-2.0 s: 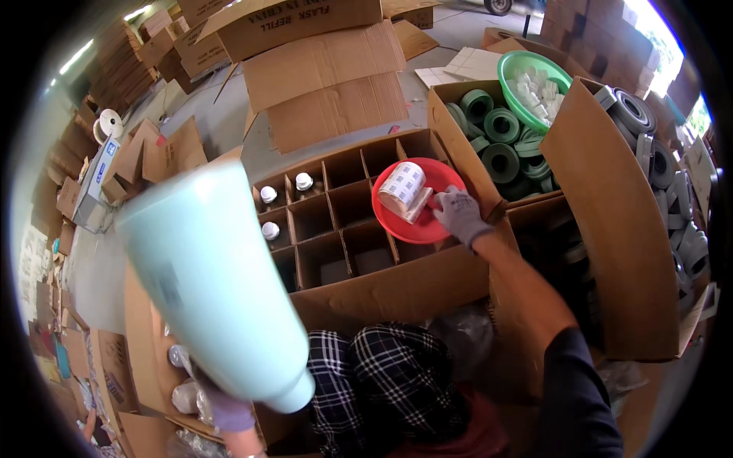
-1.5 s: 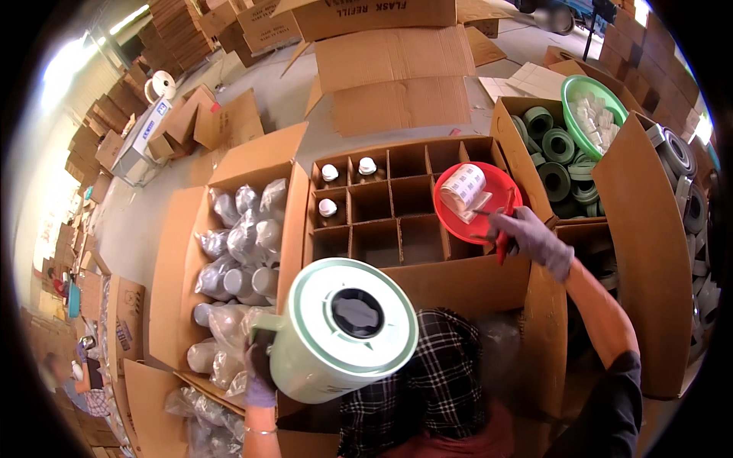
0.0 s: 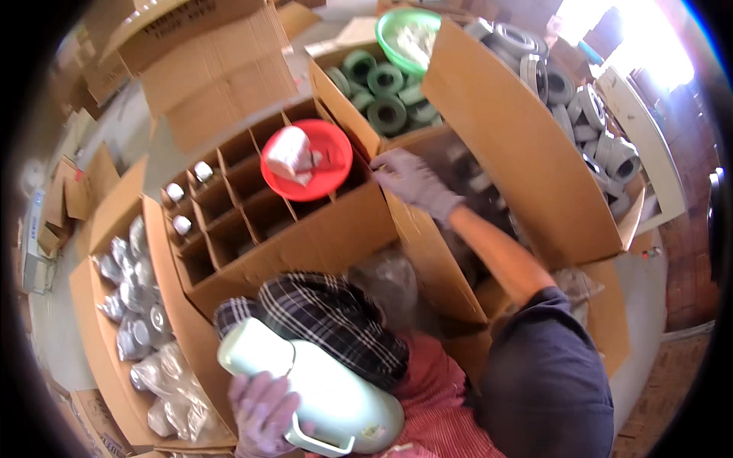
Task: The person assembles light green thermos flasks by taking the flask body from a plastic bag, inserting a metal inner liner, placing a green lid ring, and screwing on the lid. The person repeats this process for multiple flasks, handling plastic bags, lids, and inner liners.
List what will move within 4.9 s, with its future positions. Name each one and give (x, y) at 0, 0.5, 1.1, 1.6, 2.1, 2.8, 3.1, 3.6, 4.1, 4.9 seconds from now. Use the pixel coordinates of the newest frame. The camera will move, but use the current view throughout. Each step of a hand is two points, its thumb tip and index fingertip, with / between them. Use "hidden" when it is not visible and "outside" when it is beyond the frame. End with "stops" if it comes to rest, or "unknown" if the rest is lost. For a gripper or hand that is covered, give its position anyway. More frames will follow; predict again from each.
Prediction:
light green thermos flask: (315, 392) (293, 393) (294, 387) (324, 395) (323, 396) (323, 396) (347, 388) (334, 386) (579, 356) (525, 358)
clear plastic bag: hidden hidden (571, 366) (523, 289) (290, 164) (247, 295) (301, 314) (322, 353) (600, 338) (530, 353)
left hand: (309, 423)/(289, 397) (180, 309)/(186, 283) (239, 340)/(235, 285) (296, 278)/(307, 264) (284, 202)/(273, 169) (243, 405)/(238, 394) (332, 457)/(344, 448) outside/(418, 457) (432, 452)/(439, 432) (407, 396)/(404, 379)
right hand: (375, 177)/(375, 167) (475, 345)/(474, 334) (541, 377)/(541, 382) (547, 252)/(537, 250) (293, 48)/(273, 60) (320, 281)/(315, 270) (380, 341)/(380, 330) (412, 418)/(406, 381) (600, 379)/(599, 366) (541, 365)/(539, 364)

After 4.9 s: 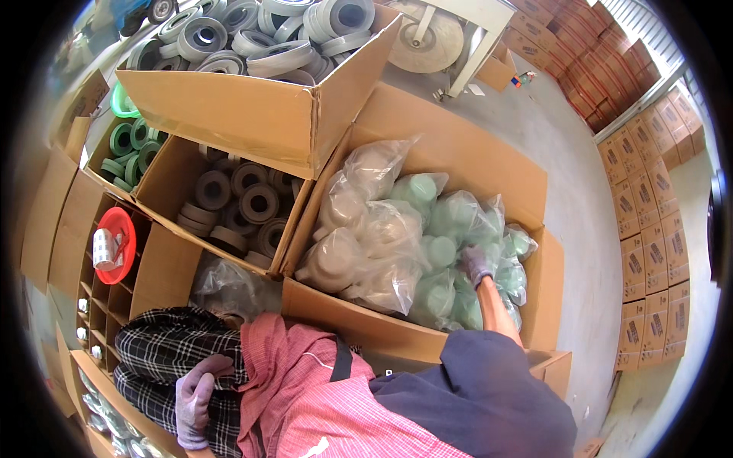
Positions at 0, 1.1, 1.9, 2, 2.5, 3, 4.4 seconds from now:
light green thermos flask: hidden (126, 249) (163, 349) (184, 346) (192, 360) (192, 360) (209, 419)
light green cup lid: hidden (95, 214) (116, 225) (128, 232) stops
silver inner liner: (97, 353) (97, 353) (97, 353) (97, 353) (110, 336) (64, 356) (173, 411)
left hand: (212, 374)/(224, 360) (86, 346)/(85, 319) (107, 389)/(100, 368) (135, 403)/(127, 383) (109, 381)/(112, 363) (79, 365)/(76, 334) (202, 440)/(198, 417)
right hand: (461, 251)/(461, 250) (134, 299)/(123, 210) (132, 230)/(109, 203) (137, 234)/(118, 217) (122, 340)/(113, 337) (105, 354)/(84, 358) (156, 448)/(90, 406)

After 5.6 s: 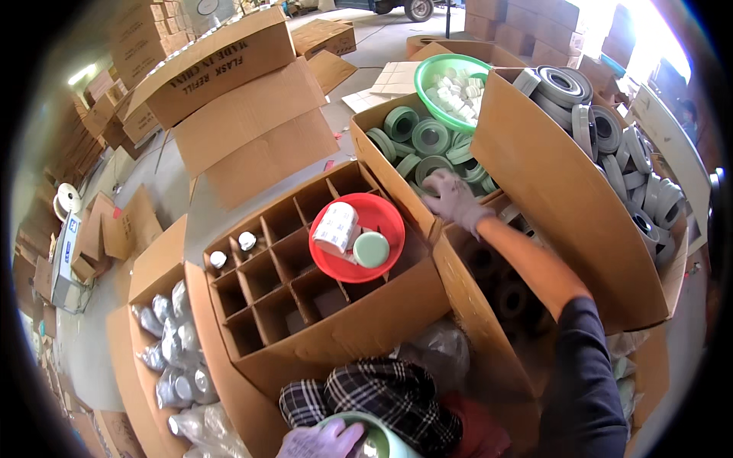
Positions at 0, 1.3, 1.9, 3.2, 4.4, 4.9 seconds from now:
light green thermos flask: (366, 442) hidden hidden outside outside outside
silver inner liner: (366, 449) hidden hidden outside hidden hidden
light green lid ring: hidden hidden hidden (303, 390) (334, 457) (364, 443)
left hand: outside/(357, 431) (351, 434)/(344, 423) (344, 423)/(341, 414) (334, 436)/(288, 405) outside/(331, 449) (367, 456)/(346, 442)
right hand: (426, 201)/(428, 189) (470, 183)/(470, 154) (462, 180)/(460, 174) (315, 400)/(278, 368) (301, 431)/(308, 412) (331, 434)/(305, 427)

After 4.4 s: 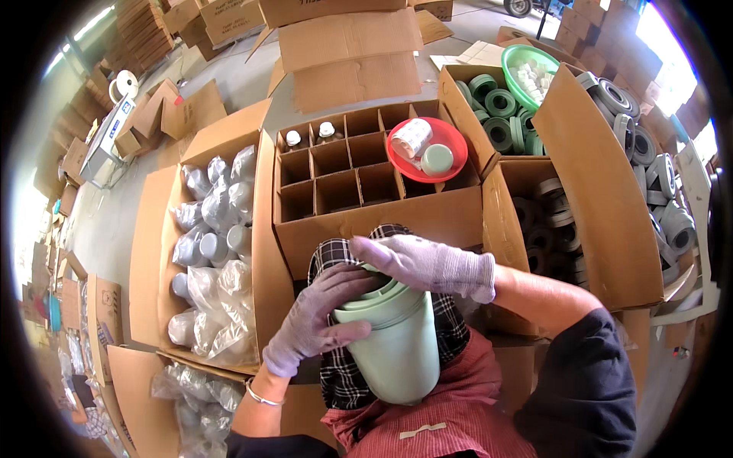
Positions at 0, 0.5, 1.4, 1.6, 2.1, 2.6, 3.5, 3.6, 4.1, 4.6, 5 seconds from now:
light green thermos flask: (393, 347) (409, 350) (397, 348) (402, 351) (396, 331) (393, 319) (453, 366) (457, 372) (461, 340) (464, 339) (452, 311)
light green lid ring: (376, 293) (402, 296) (387, 280) (390, 278) (400, 287) (394, 272) (516, 334) (520, 343) (523, 331) (522, 316) (517, 295)
left hand: (380, 332)/(376, 283) (401, 310)/(387, 288) (367, 303)/(370, 265) (360, 292)/(372, 269) (343, 281)/(382, 262) (364, 309)/(378, 246) (399, 339)/(404, 337) (408, 356)/(413, 363) (418, 339)/(424, 326) (403, 322)/(407, 312) (414, 324)/(416, 309)
right hand: (364, 245)/(362, 248) (373, 279)/(349, 267) (408, 308)/(400, 252) (408, 298)/(409, 258) (420, 328)/(428, 243) (425, 295)/(412, 253) (503, 318)/(501, 303) (517, 313)/(515, 322) (520, 284)/(496, 281) (517, 289)/(499, 260) (513, 256)/(485, 248)

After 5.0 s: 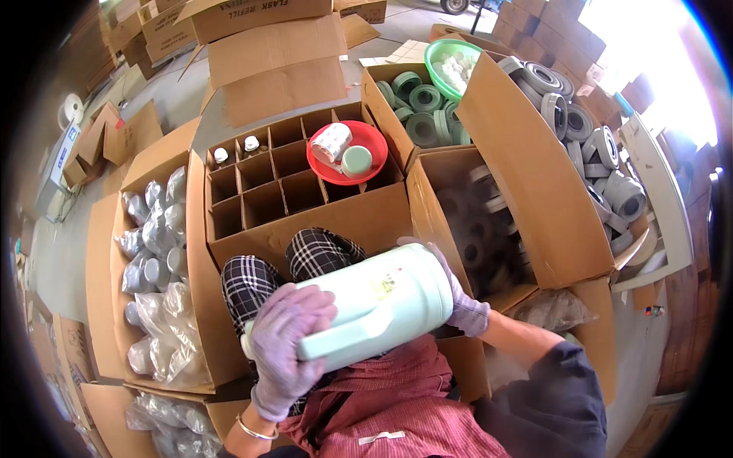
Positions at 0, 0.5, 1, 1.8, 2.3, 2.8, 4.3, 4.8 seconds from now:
light green thermos flask: (361, 307) (321, 340) (325, 354) (311, 287) (241, 188) (249, 182) (297, 353) (330, 354)
light green cup lid: (356, 161) (356, 161) (356, 161) (356, 161) (346, 170) (346, 251) (241, 277) (270, 281)
light green lid ring: (435, 284) (364, 309) (390, 332) (379, 249) (203, 137) (191, 117) hidden hidden
clear plastic bag: hidden hidden hidden hidden hidden hidden (555, 404) (513, 397)
left hand: (327, 323)/(329, 308) (279, 338)/(268, 311) (276, 344)/(272, 327) (237, 280)/(246, 271) (229, 221)/(244, 201) (276, 236)/(266, 205) (207, 313)/(189, 281) (217, 267)/(208, 222)
right hand: (428, 246)/(401, 242) (407, 309)/(379, 299) (391, 346)/(388, 313) (375, 218)/(371, 220) (356, 203)/(351, 162) (352, 279)/(358, 260) (532, 405)/(538, 415) (512, 391)/(500, 399)

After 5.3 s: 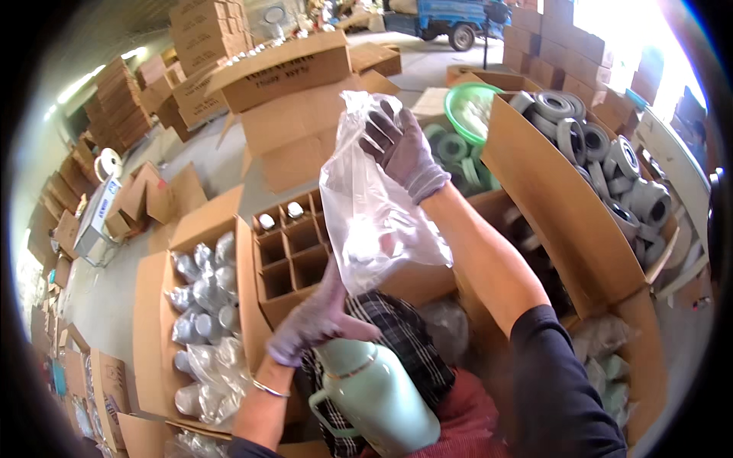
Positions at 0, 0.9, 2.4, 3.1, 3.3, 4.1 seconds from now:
light green thermos flask: (384, 401) (377, 398) (552, 402) (582, 423) (582, 423) hidden
light green cup lid: (344, 353) (347, 345) (614, 324) (586, 416) (586, 416) hidden
clear plastic bag: (372, 206) (339, 337) (597, 379) (585, 422) (585, 422) hidden
light green thermos flask: hidden hidden hidden (538, 444) (538, 444) (565, 446)
light green cup lid: hidden hidden hidden (545, 446) (546, 444) (597, 407)
clear plastic bag: hidden hidden hidden (539, 442) (541, 442) (581, 396)
left hand: (381, 331)/(356, 238) (306, 384)/(298, 359) outside (444, 416)/(449, 409) (448, 416)/(454, 409) (532, 420)/(537, 394)
right hand: (399, 108)/(373, 108) (403, 332)/(398, 317) (593, 415)/(604, 395) (559, 440)/(567, 441) (538, 451)/(563, 438) (609, 401)/(602, 401)

